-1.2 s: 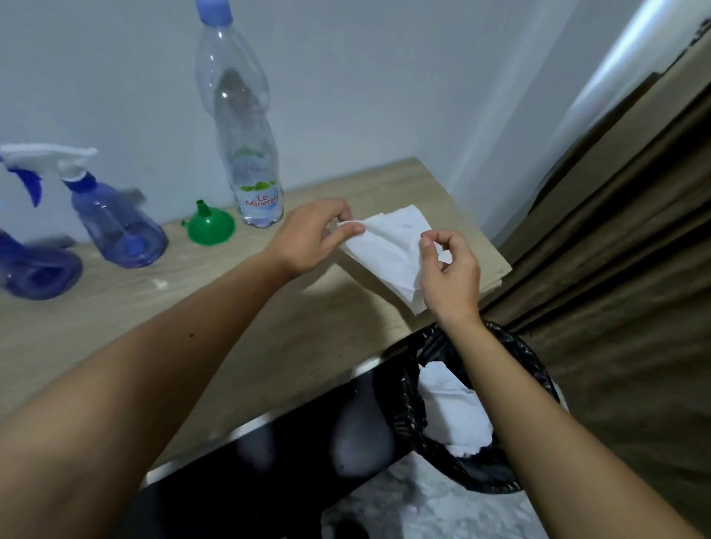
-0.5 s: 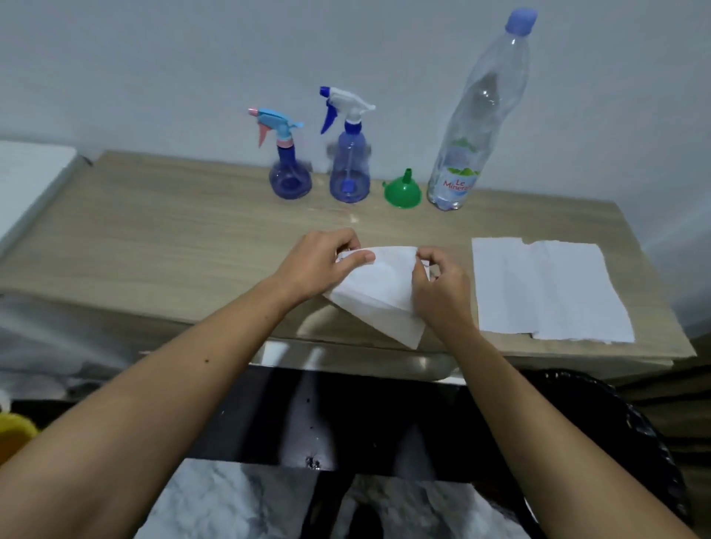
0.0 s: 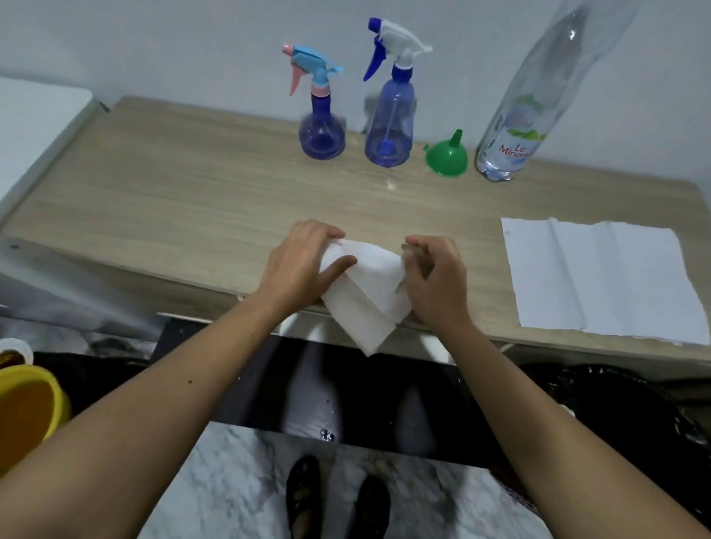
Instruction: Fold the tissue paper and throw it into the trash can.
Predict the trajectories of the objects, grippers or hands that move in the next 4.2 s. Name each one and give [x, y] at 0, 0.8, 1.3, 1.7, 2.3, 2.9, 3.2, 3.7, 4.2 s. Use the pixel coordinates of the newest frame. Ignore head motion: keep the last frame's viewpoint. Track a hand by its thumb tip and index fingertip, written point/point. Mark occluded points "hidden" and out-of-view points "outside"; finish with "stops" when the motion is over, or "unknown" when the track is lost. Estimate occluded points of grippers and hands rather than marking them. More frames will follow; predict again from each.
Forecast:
folded white tissue paper: [368, 289] [312, 276] [267, 238] [294, 207] [397, 216] [448, 263] [447, 287] [439, 329] [560, 454]
left hand: [350, 257]/[337, 238] [296, 276]/[303, 241] [252, 233]/[259, 201] [281, 202]/[286, 177] [389, 214]/[388, 187] [441, 262]/[438, 228] [437, 292]/[435, 256] [408, 332]/[426, 320] [537, 439]/[538, 431]
right hand: [411, 255]/[407, 246] [320, 291]/[330, 254] [275, 244]/[286, 215] [307, 210]/[308, 181] [411, 224]/[411, 197] [464, 273]/[466, 244] [462, 301]/[461, 271] [473, 361]/[455, 339] [595, 483]/[586, 461]

